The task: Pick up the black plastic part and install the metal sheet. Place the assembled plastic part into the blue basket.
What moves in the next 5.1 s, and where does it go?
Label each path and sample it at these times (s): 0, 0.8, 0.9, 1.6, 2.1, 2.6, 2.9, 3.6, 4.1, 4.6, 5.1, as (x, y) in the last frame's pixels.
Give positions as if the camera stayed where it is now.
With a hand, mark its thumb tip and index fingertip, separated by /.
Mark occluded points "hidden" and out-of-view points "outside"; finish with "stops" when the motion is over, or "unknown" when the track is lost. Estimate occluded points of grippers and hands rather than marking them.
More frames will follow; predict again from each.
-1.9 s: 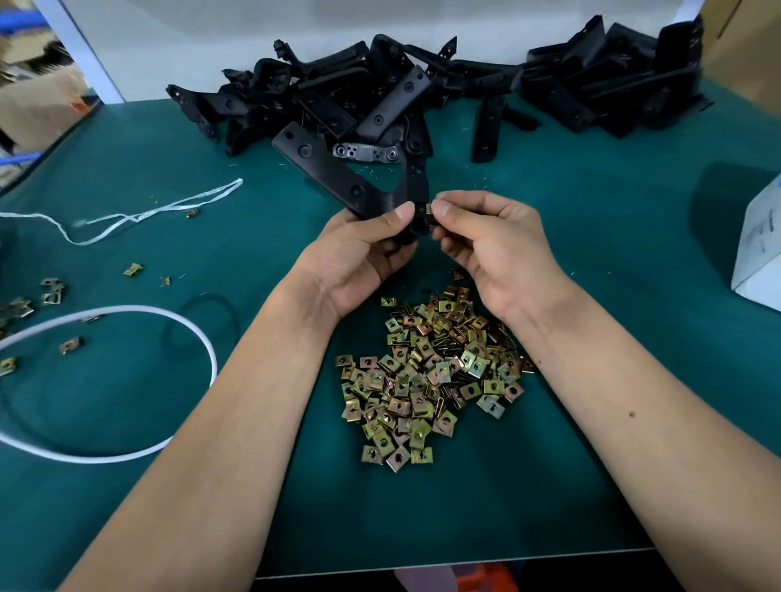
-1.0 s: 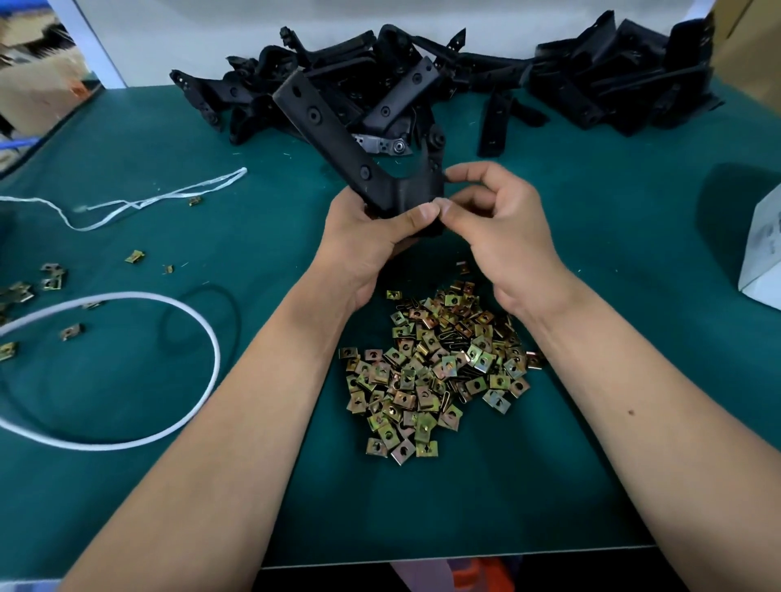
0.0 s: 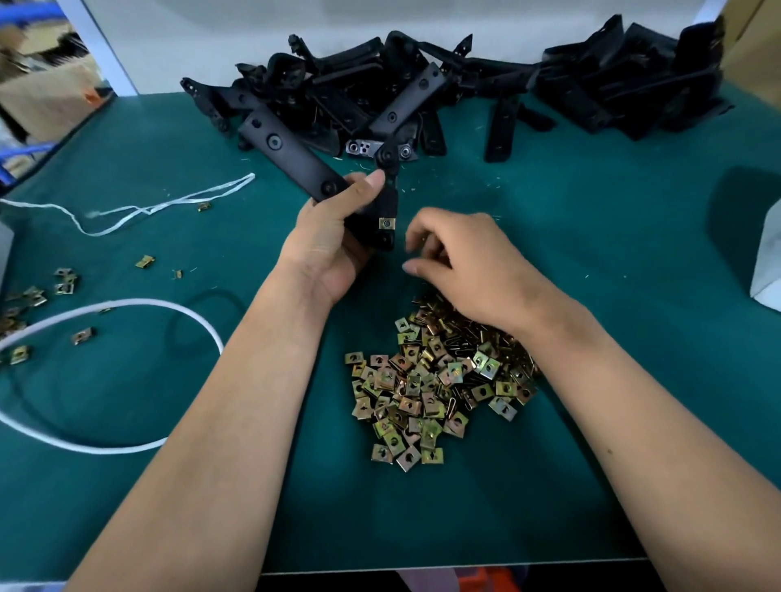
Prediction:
black plastic bracket: (336, 193) (378, 198) (377, 198) (375, 199) (381, 202) (390, 189) (549, 158) outside outside hidden hidden
brass metal clip: (387, 223) (426, 240) (425, 240) (425, 238) (430, 245) hidden hidden hidden hidden hidden hidden
brass metal clip: hidden (456, 190) (451, 192) (442, 199) (437, 204) (460, 184) (643, 144) hidden hidden hidden hidden
left hand: (387, 183)/(373, 189) (424, 204)/(424, 198) (424, 202)/(425, 196) (424, 202)/(422, 202) (431, 211)/(422, 203) (435, 213)/(418, 192) (590, 192)/(583, 156) outside outside outside (455, 192)/(455, 184)
right hand: (403, 264)/(406, 253) (465, 188)/(457, 194) (459, 194)/(453, 191) (446, 204)/(442, 208) (443, 210)/(438, 216) (443, 214)/(446, 236) (608, 193)/(592, 221) outside outside outside (465, 204)/(457, 204)

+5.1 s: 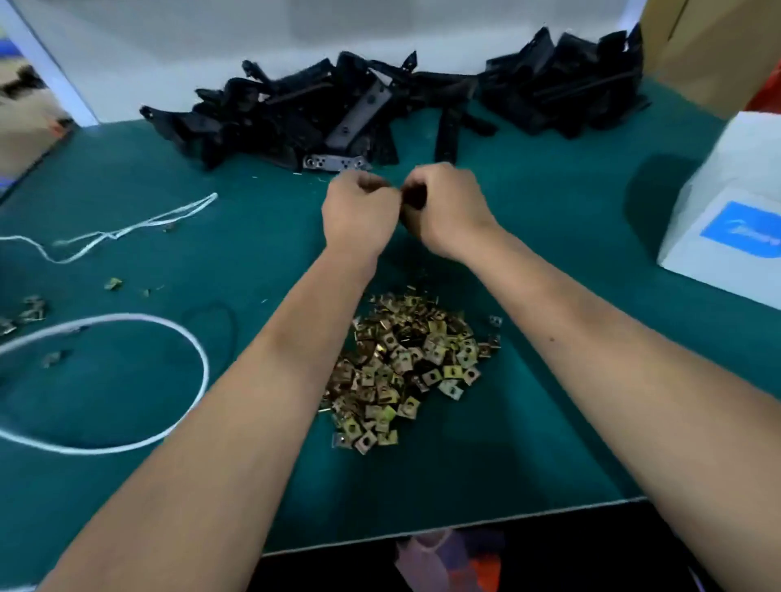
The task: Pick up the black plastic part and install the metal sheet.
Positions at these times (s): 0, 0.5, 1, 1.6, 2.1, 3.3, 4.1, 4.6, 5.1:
black plastic bracket: (356, 120) (364, 133) (368, 181) (289, 189) (306, 204) (335, 206) (343, 206) (294, 204) (300, 208)
brass metal clip: hidden hidden hidden hidden (415, 278) (399, 201) (369, 209) (351, 213) (353, 222)
left hand: (395, 197)/(396, 190) (314, 172)/(313, 171) (377, 216)/(378, 210) (338, 194)/(336, 193) (351, 202)/(350, 199) (380, 212)/(381, 200) (396, 219)/(393, 207) (343, 187)/(312, 195) (348, 192)/(321, 193)
right hand: (407, 207)/(400, 208) (335, 181)/(340, 163) (394, 188)/(393, 171) (408, 249)/(405, 252) (418, 281)/(413, 273) (401, 197)/(397, 212) (403, 199)/(394, 220) (364, 305)/(375, 299) (375, 281)/(384, 280)

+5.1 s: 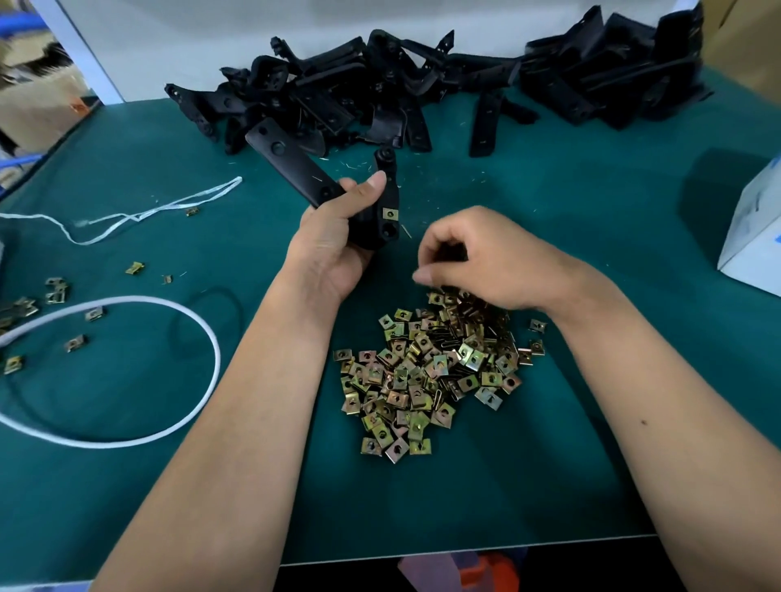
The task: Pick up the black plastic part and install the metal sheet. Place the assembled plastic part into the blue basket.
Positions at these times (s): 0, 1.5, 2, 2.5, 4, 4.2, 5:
black plastic bracket: (332, 195) (368, 197) (369, 198) (371, 200) (560, 166) outside outside
brass metal clip: (390, 214) (419, 233) (422, 232) (421, 233) hidden hidden hidden
left hand: (387, 180)/(358, 180) (421, 191)/(400, 186) (424, 192)/(406, 190) (421, 195)/(406, 192) (584, 207)/(591, 178) outside outside
right hand: (412, 278)/(422, 277) (450, 199)/(451, 184) (448, 202)/(449, 191) (443, 206)/(453, 194) (614, 170)/(685, 158) outside outside

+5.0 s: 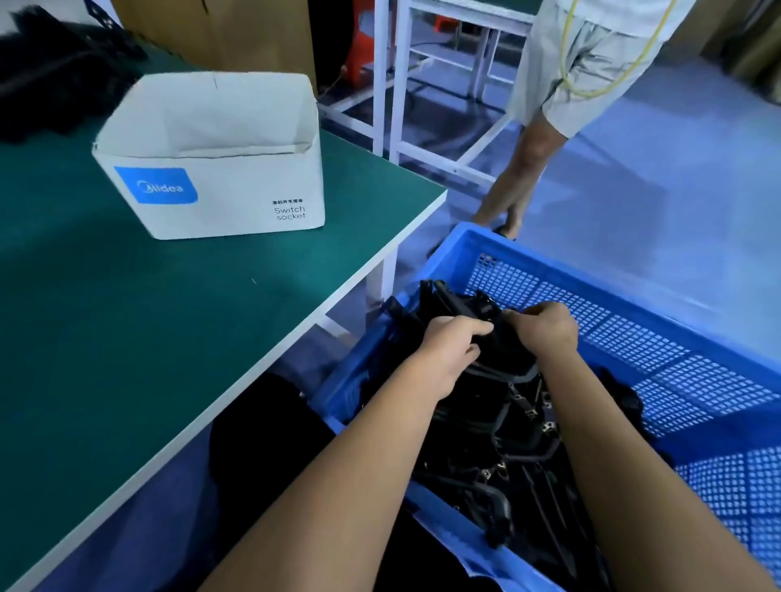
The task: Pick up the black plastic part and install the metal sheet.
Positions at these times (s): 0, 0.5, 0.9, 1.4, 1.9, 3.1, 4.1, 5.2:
left hand: (490, 333)/(486, 331) (415, 226)/(420, 199) outside outside outside outside outside outside
right hand: (502, 310)/(518, 329) (466, 180)/(463, 184) outside outside outside outside outside outside

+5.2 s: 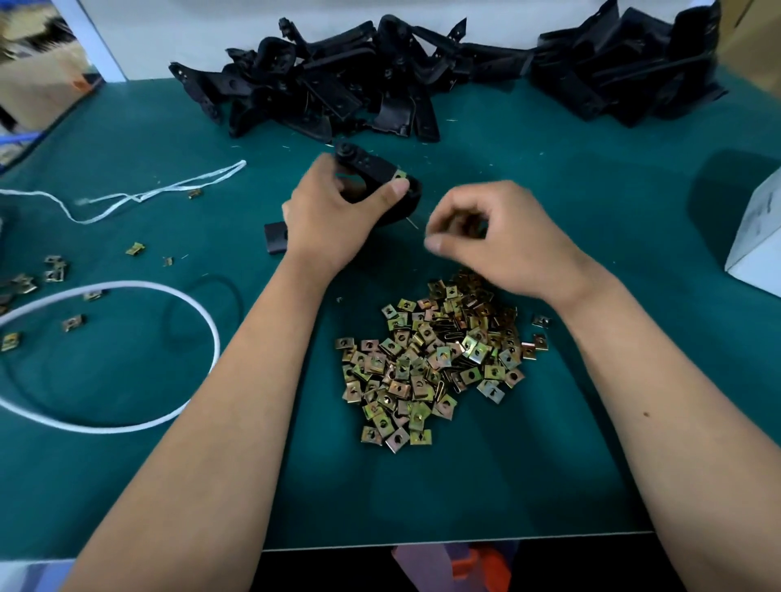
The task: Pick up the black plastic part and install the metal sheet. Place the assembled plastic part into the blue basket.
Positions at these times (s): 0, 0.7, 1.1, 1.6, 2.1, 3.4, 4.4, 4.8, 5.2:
black plastic bracket: (366, 193) (389, 206) (415, 212) (423, 212) (418, 209) outside outside outside hidden
brass metal clip: (400, 176) (432, 214) (462, 233) (469, 242) hidden hidden hidden hidden hidden
brass metal clip: hidden (450, 189) (457, 193) (462, 202) (446, 193) hidden hidden hidden hidden
left hand: (407, 178)/(370, 175) (427, 210)/(401, 162) (457, 229)/(436, 153) (467, 240)/(449, 152) (463, 224)/(433, 144) outside outside outside (407, 131)/(404, 141)
right hand: (423, 243)/(426, 238) (460, 190)/(446, 182) (461, 191)/(463, 171) (465, 203)/(481, 174) (455, 183)/(449, 194) outside outside outside (429, 184)/(429, 173)

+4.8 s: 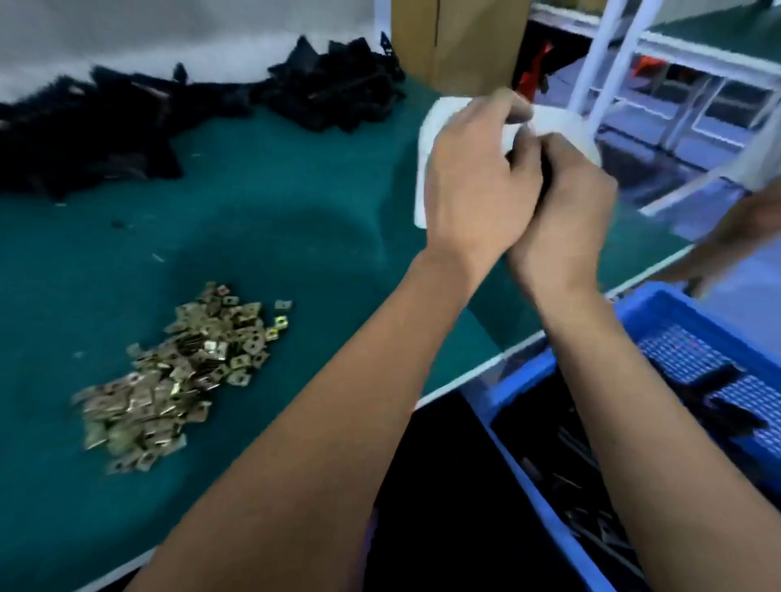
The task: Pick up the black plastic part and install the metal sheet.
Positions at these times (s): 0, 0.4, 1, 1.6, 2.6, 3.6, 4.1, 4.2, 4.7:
black plastic bracket: outside outside outside outside outside (16, 257) (28, 261) (32, 268) outside
left hand: (512, 138)/(521, 128) (75, 181)/(85, 190) outside/(8, 189) (20, 87)/(104, 124) (97, 230)/(85, 276) (169, 274)/(110, 238) (141, 277)/(110, 264) (146, 286)/(107, 268) (104, 243)/(109, 272)
right hand: (524, 161)/(517, 179) (133, 223)/(133, 213) (39, 190)/(40, 203) (163, 188)/(121, 202) (148, 296)/(142, 285) (141, 252)/(142, 248) (173, 254)/(150, 244) (177, 248)/(150, 237) (167, 240)/(156, 238)

